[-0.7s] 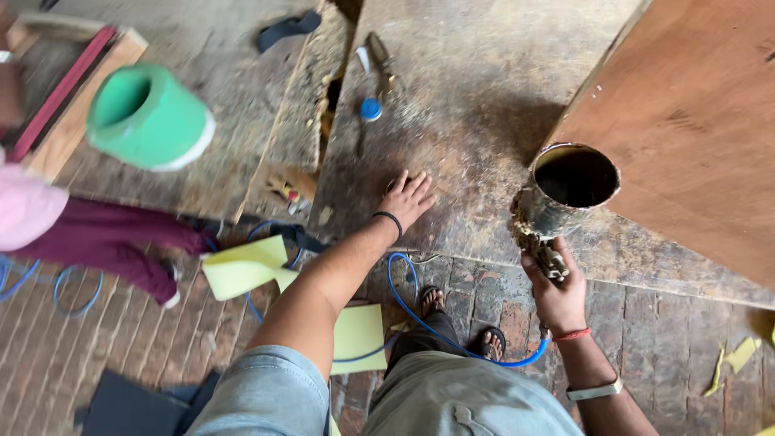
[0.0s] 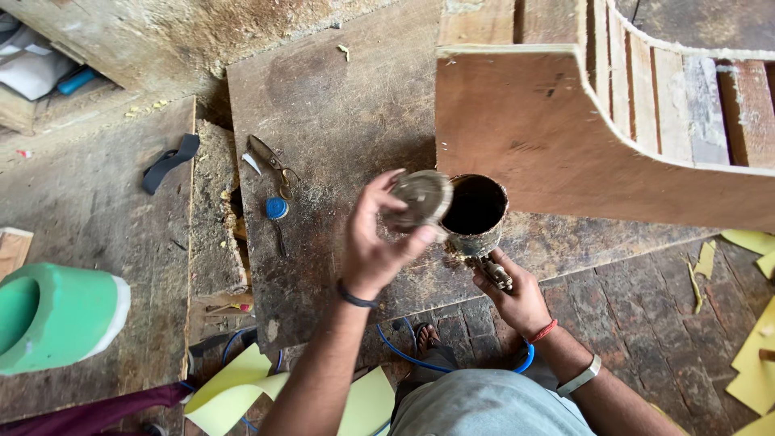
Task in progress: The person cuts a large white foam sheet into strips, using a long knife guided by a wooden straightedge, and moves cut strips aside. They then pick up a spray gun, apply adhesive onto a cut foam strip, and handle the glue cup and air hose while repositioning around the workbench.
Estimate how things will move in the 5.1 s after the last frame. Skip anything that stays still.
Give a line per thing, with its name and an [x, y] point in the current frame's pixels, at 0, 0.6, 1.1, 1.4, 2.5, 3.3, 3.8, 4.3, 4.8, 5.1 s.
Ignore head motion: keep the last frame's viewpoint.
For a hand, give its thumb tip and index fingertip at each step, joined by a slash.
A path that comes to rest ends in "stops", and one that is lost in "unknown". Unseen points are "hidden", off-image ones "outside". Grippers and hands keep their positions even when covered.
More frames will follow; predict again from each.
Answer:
glue-crusted metal spray gun with cup: [476, 230] [553, 231] [548, 270] [616, 308] outside outside outside outside outside outside
round metal cup lid: [418, 201] [585, 200] [519, 248] [584, 284] outside outside outside outside outside outside
blue air hose: [430, 366] [558, 374] [593, 427] outside outside outside outside outside outside outside
left hand: [425, 233]/[400, 194] [622, 230]/[577, 170] [716, 237]/[547, 132] [773, 316]/[594, 234] [752, 327]/[720, 329] outside outside outside outside outside
right hand: [478, 279]/[490, 249] [568, 271]/[560, 233] [585, 308]/[567, 265] [662, 355]/[633, 306] outside outside outside outside outside outside

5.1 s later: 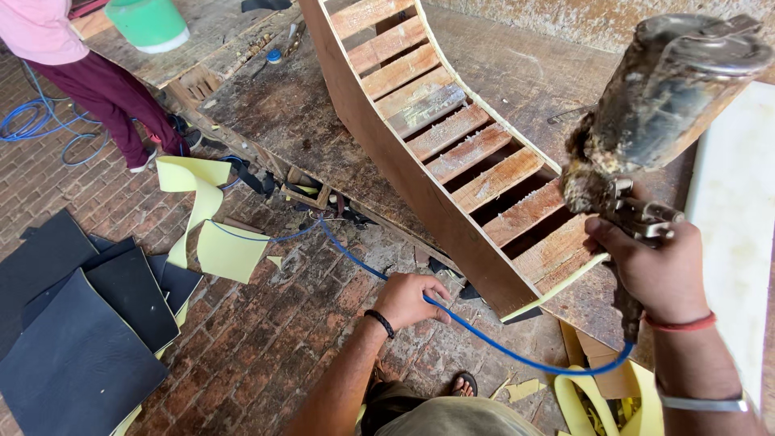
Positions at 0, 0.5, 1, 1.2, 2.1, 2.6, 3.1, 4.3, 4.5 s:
glue-crusted metal spray gun with cup: [632, 167] [634, 171] [673, 205] [678, 212] [708, 272] [724, 256] [763, 250] outside outside
round metal cup lid: [708, 45] [709, 48] [769, 83] [767, 93] outside outside outside outside outside
blue air hose: [436, 303] [445, 306] [467, 318] [467, 323] [482, 342] [508, 367] [519, 371] [550, 392] [548, 394]
left hand: [450, 323]/[445, 298] [457, 325]/[451, 299] [479, 342]/[474, 312] [479, 346]/[475, 316] [491, 368]/[493, 336] [518, 387]/[511, 352] [530, 389]/[519, 355] [559, 412]/[548, 376] [557, 411]/[546, 374]
right hand: [597, 225]/[604, 208] [606, 230]/[604, 227] [646, 262]/[645, 241] [644, 268]/[642, 246] [670, 325]/[667, 308] [695, 317]/[704, 273] [724, 316]/[720, 292] [760, 365]/[760, 340] [760, 361]/[755, 342]

